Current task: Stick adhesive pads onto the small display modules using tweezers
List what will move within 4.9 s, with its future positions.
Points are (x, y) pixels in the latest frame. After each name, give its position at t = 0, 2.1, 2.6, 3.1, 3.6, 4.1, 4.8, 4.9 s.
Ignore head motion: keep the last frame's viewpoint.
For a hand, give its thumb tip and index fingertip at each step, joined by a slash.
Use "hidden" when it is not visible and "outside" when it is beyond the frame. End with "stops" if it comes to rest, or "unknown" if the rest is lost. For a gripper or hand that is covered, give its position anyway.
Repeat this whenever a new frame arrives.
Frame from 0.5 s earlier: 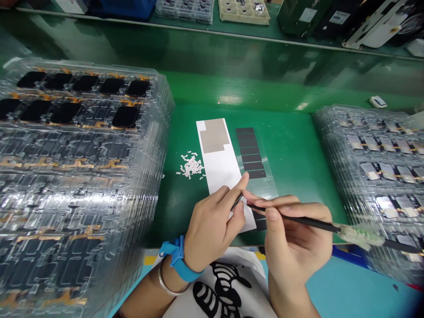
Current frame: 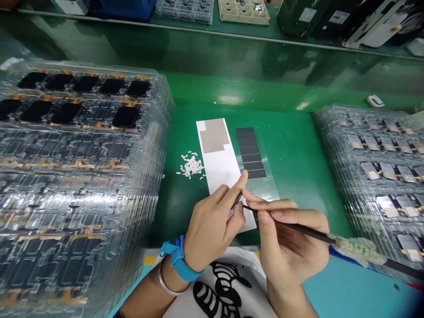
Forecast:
black tweezers with tape-wrapped grip: (325, 238) hidden (256, 239) (229, 218) (227, 205) (211, 153) (232, 160) (234, 167)
small black display module with orange flex cable: (126, 117) (102, 93) (208, 199) (199, 192) (205, 191) (217, 194) (202, 192) (201, 191)
left hand: (236, 201)/(247, 172) (104, 102)/(114, 117) (216, 200)/(219, 201) (208, 190)/(212, 190) (210, 190)/(216, 192) (219, 198)/(223, 199) (205, 192)/(203, 195) (203, 191)/(200, 194)

